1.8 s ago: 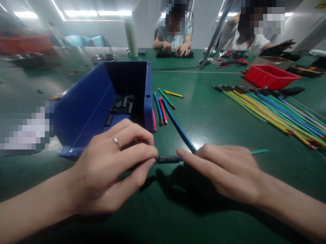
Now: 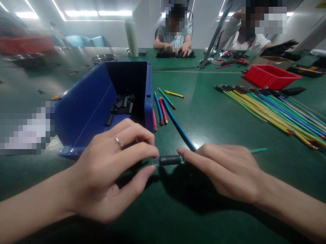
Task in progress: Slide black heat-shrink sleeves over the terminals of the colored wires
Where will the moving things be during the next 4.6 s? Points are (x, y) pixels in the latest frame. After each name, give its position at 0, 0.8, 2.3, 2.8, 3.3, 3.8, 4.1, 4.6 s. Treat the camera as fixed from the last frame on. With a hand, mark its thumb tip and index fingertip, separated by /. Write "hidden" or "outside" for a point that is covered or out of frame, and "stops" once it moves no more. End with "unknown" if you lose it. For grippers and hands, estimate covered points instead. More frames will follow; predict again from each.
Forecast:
yellow-green wire with black sleeve: (182, 160) (182, 160) (183, 160) (183, 159) (197, 153) (200, 148) (225, 110) (215, 116)
left hand: (146, 159)/(158, 158) (145, 159)/(158, 159) (146, 159)/(157, 161) (144, 153)/(152, 162) (137, 147)/(142, 161) (134, 144)/(142, 158) (143, 144)/(148, 149) (145, 145)/(149, 149)
right hand: (203, 160)/(179, 153) (200, 159)/(178, 152) (203, 161)/(178, 154) (200, 159)/(179, 152) (205, 156)/(196, 153) (210, 149)/(200, 150) (229, 124)/(224, 112) (219, 122)/(206, 111)

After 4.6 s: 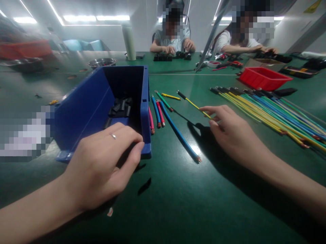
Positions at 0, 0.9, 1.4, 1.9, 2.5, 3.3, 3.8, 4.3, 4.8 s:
yellow-green wire with black sleeve: (207, 115) (208, 123) (217, 126) (226, 125) (230, 121) (236, 114) (247, 109) (251, 108) (251, 108)
right hand: (210, 121)/(198, 111) (211, 127)/(212, 125) (216, 131)/(224, 137) (220, 130)/(230, 138) (219, 127)/(231, 132) (232, 118)/(248, 127) (244, 112)/(257, 122) (249, 111)/(263, 119) (249, 109)/(263, 118)

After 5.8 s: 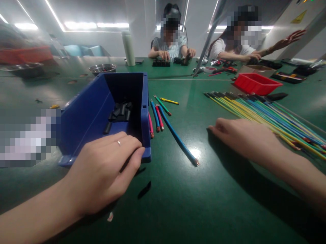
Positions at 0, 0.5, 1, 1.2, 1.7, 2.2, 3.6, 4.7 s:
long blue wire with ring terminal: (174, 134) (174, 134) (175, 133) (176, 133) (180, 131) (186, 120) (185, 106) (183, 136)
blue plastic bin: (105, 115) (105, 115) (105, 115) (105, 115) (105, 115) (105, 115) (86, 79) (100, 113)
left hand: (138, 149)/(139, 159) (138, 150)/(137, 161) (138, 150)/(134, 165) (140, 151)/(133, 167) (141, 151)/(134, 166) (141, 152)/(133, 166) (148, 153)/(146, 151) (144, 149)/(135, 148)
right hand: (212, 128)/(221, 136) (192, 136)/(202, 144) (183, 155)/(196, 155) (187, 152)/(192, 154) (188, 155)/(183, 143) (186, 148)/(183, 133) (184, 142)/(188, 136) (191, 137)/(191, 142)

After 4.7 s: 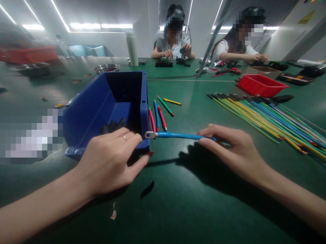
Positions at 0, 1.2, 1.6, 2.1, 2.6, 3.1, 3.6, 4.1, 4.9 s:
long blue wire with ring terminal: (190, 137) (188, 139) (189, 140) (190, 140) (191, 143) (192, 141) (192, 142) (193, 143) (186, 146)
black heat-shrink sleeve: hidden hidden hidden (133, 139) (144, 143) (145, 146) stops
left hand: (149, 149)/(139, 148) (151, 150)/(130, 150) (152, 148)/(139, 142) (135, 139)/(139, 136) (146, 142)/(144, 141) (148, 150)/(149, 143) (145, 149)/(146, 147) (148, 150)/(143, 146) (146, 151)/(145, 150)
right hand: (196, 138)/(195, 143) (193, 141)/(188, 142) (194, 141)/(190, 143) (193, 142)/(191, 144) (193, 146)/(194, 148) (195, 142)/(195, 142) (196, 143)/(195, 143) (195, 144)/(193, 145) (198, 145)/(186, 146)

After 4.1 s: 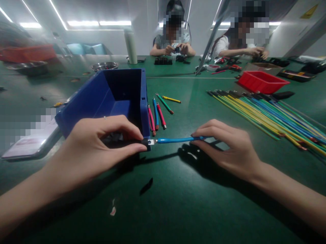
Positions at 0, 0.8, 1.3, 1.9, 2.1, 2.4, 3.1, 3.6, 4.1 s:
long blue wire with ring terminal: (192, 139) (185, 141) (188, 142) (187, 142) (190, 136) (191, 139) (188, 145) (187, 150) (185, 154)
black heat-shrink sleeve: (142, 144) (142, 142) (143, 142) (145, 143) (150, 135) (149, 140) (151, 145) (153, 151) (155, 154)
left hand: (146, 146)/(141, 142) (144, 147)/(143, 146) (144, 145)/(144, 150) (148, 146)/(146, 143) (147, 147)/(150, 136) (145, 147)/(154, 134) (151, 148)/(155, 139) (153, 157)/(157, 148) (159, 158)/(160, 148)
right hand: (194, 140)/(191, 141) (196, 141)/(185, 142) (200, 142)/(186, 142) (197, 140)/(183, 141) (202, 137)/(189, 137) (202, 139)/(188, 139) (196, 147)/(187, 146) (195, 152)/(184, 150) (191, 154)/(182, 152)

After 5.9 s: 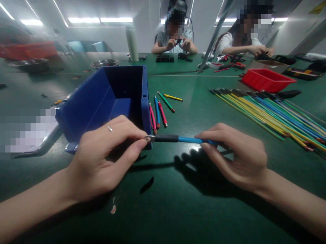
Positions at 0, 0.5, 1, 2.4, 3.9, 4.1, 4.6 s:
long blue wire with ring terminal: (198, 141) (196, 142) (187, 149) (186, 147) (183, 146) (181, 146) (180, 147)
black heat-shrink sleeve: (167, 138) (166, 141) (166, 145) stops
left hand: (140, 139)/(147, 146) (140, 143)/(148, 140) (145, 142)/(152, 141) (144, 146)/(156, 151) (144, 142)/(156, 145) (145, 142)/(153, 144) (142, 144)/(154, 147)
right hand: (201, 143)/(195, 144) (200, 141)/(196, 142) (203, 153)/(178, 150) (203, 152)/(175, 148) (202, 147)/(173, 145) (203, 148)/(174, 146) (201, 148)/(176, 146)

